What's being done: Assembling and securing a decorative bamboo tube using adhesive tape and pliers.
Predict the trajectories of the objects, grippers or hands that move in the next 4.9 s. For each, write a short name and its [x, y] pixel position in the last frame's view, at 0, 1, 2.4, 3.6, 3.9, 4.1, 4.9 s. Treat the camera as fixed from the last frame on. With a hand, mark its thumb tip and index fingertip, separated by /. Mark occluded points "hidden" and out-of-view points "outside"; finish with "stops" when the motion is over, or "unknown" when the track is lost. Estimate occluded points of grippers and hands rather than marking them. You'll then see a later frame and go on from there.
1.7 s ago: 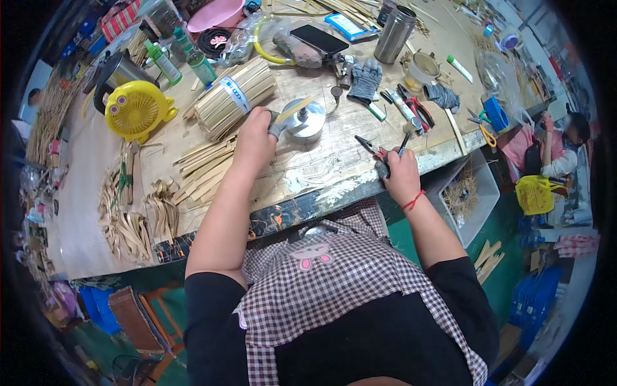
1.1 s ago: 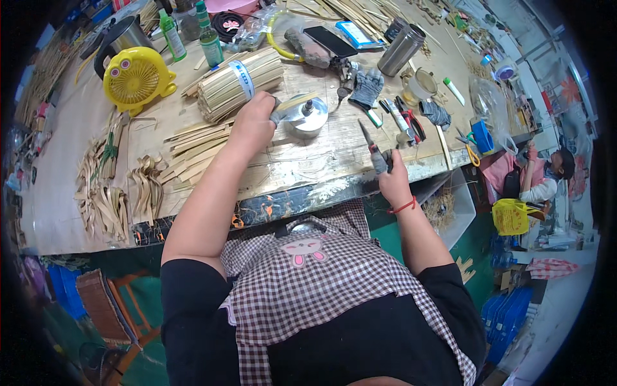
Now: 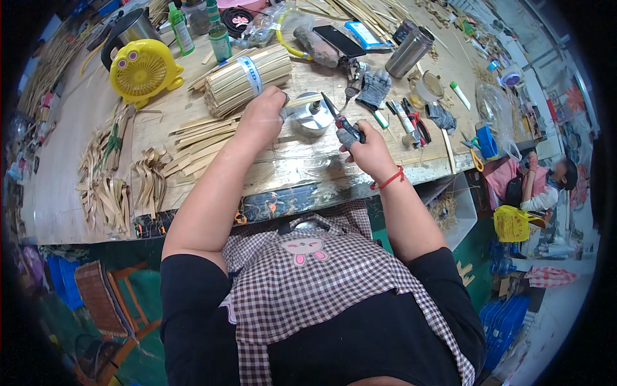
thin flat bamboo strip: [304, 100] [307, 100] [320, 185] [316, 169] [289, 112] [308, 125] [318, 144]
red and black needle-nose pliers: [340, 121] [340, 125] [344, 197] [337, 197] [341, 165] [345, 157] [358, 167]
left hand: [278, 110]/[282, 103] [289, 119]/[294, 114] [320, 167]/[322, 137] [314, 167]/[317, 144] [286, 149]/[294, 154] [296, 156]/[299, 171] [297, 170]/[305, 175]
right hand: [347, 142]/[347, 136] [353, 120]/[339, 128] [348, 200]/[340, 208] [349, 206]/[327, 210] [344, 181]/[334, 171] [347, 175]/[340, 163] [367, 183]/[356, 171]

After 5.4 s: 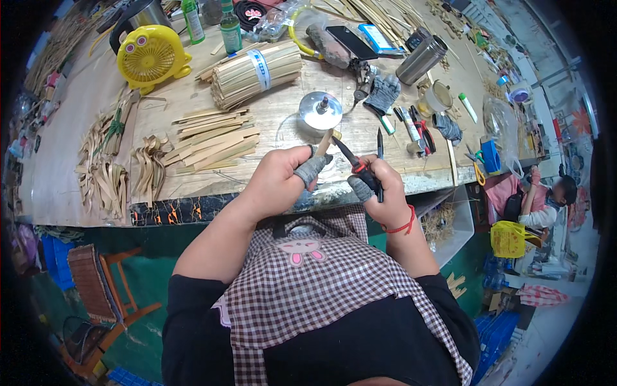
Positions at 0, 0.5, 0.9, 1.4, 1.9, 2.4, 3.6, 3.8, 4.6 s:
thin flat bamboo strip: [325, 143] [314, 134] [319, 146] [342, 99] [332, 93] [318, 97] [343, 93] [320, 96] [315, 97]
red and black needle-nose pliers: [358, 166] [356, 168] [353, 166] [376, 127] [367, 119] [354, 119] [377, 120] [357, 118] [353, 118]
left hand: [307, 170]/[313, 180] [302, 159]/[305, 169] [302, 169]/[308, 176] [285, 144]/[286, 152] [285, 171]/[275, 177] stops
right hand: [360, 186]/[362, 172] [358, 187]/[356, 175] [356, 184]/[354, 174] [373, 139]/[373, 139] [361, 131]/[364, 130] [349, 133]/[355, 132] [371, 132]/[374, 131] [353, 134]/[359, 133] [348, 133]/[356, 133]

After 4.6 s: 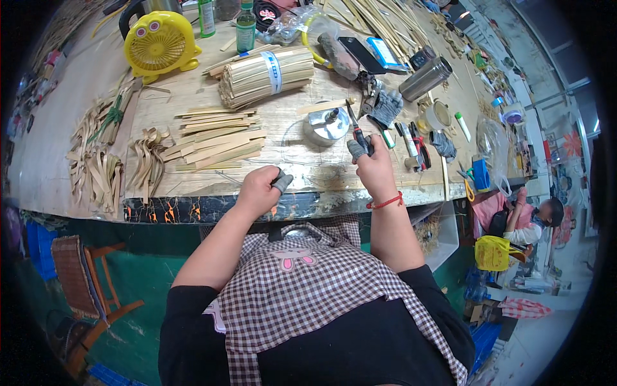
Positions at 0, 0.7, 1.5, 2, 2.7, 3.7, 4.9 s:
thin flat bamboo strip: [322, 106] [326, 106] [327, 108] [355, 107] [345, 104] [349, 104] [324, 106]
red and black needle-nose pliers: [357, 130] [359, 132] [361, 133] [383, 135] [376, 132] [379, 133] [358, 132]
left hand: [287, 180]/[276, 183] [288, 180]/[276, 183] [286, 181]/[275, 184] [285, 181]/[274, 184] [287, 180]/[274, 185] [285, 180]/[275, 184] [291, 138]/[288, 138]
right hand: [351, 145]/[359, 145] [354, 147]/[360, 145] [355, 148]/[362, 146] [377, 150]/[379, 145] [372, 151]/[372, 142] [373, 147]/[374, 143] [353, 148]/[359, 149]

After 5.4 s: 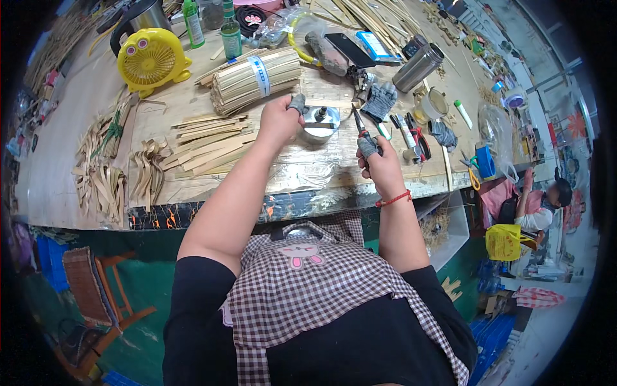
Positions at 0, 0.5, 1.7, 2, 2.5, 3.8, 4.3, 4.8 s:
thin flat bamboo strip: [327, 103] [310, 101] [324, 98] [318, 99] [315, 100] [315, 167] [319, 178] [315, 184]
red and black needle-nose pliers: [363, 133] [344, 130] [348, 138] [343, 137] [338, 136] [363, 186] [382, 170] [384, 173]
black pen with blue label: hidden hidden hidden hidden hidden [374, 178] [412, 168] [361, 167]
left hand: [296, 111]/[303, 115] [282, 97]/[287, 109] [305, 105]/[308, 108] [296, 117]/[302, 112] [301, 120]/[305, 114] [285, 165]/[289, 159] [289, 170]/[297, 168] [276, 175]/[288, 170]
right hand: [364, 148]/[362, 144] [349, 140]/[343, 137] [359, 138]/[345, 142] [354, 135]/[338, 139] [352, 136]/[336, 137] [365, 200]/[362, 191] [381, 187]/[390, 176] [346, 195]/[346, 178]

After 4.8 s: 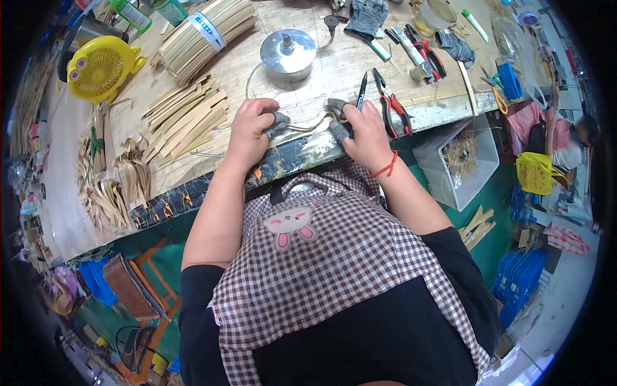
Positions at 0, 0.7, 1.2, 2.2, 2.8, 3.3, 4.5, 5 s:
black pen with blue label: [361, 97] [358, 98] [358, 100] [360, 100] [356, 101] [353, 101] [371, 130] [360, 145]
left hand: [262, 128]/[273, 120] [263, 127]/[273, 121] [261, 129]/[271, 122] [271, 124]/[273, 118] [299, 163]/[301, 149] [297, 164]/[299, 142] [307, 163]/[295, 153] [302, 165]/[295, 144]
right hand: [349, 133]/[344, 113] [345, 132]/[342, 116] [346, 135]/[340, 117] [345, 133]/[340, 119] [341, 133]/[338, 119] [338, 135]/[335, 119] [368, 136]/[360, 113] [356, 159]/[362, 137]

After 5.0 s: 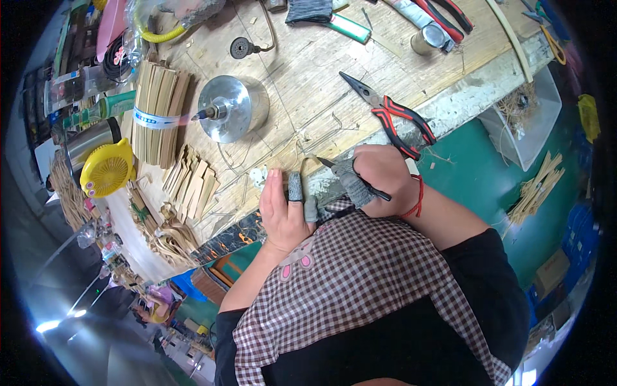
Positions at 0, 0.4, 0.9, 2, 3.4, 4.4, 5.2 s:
thin flat bamboo strip: [302, 166] [302, 169] [303, 166] [257, 179] [239, 203] [172, 215] hidden
black pen with blue label: [355, 179] [351, 181] [367, 177] hidden hidden [392, 111] [372, 106]
left hand: [307, 198]/[293, 180] [308, 200]/[294, 180] [307, 198]/[293, 178] [257, 194]/[251, 194] [242, 213]/[236, 210] [181, 218]/[179, 222] [184, 228]/[173, 232]
right hand: [353, 196]/[353, 171] [351, 199]/[351, 175] [358, 192]/[360, 177] outside unknown

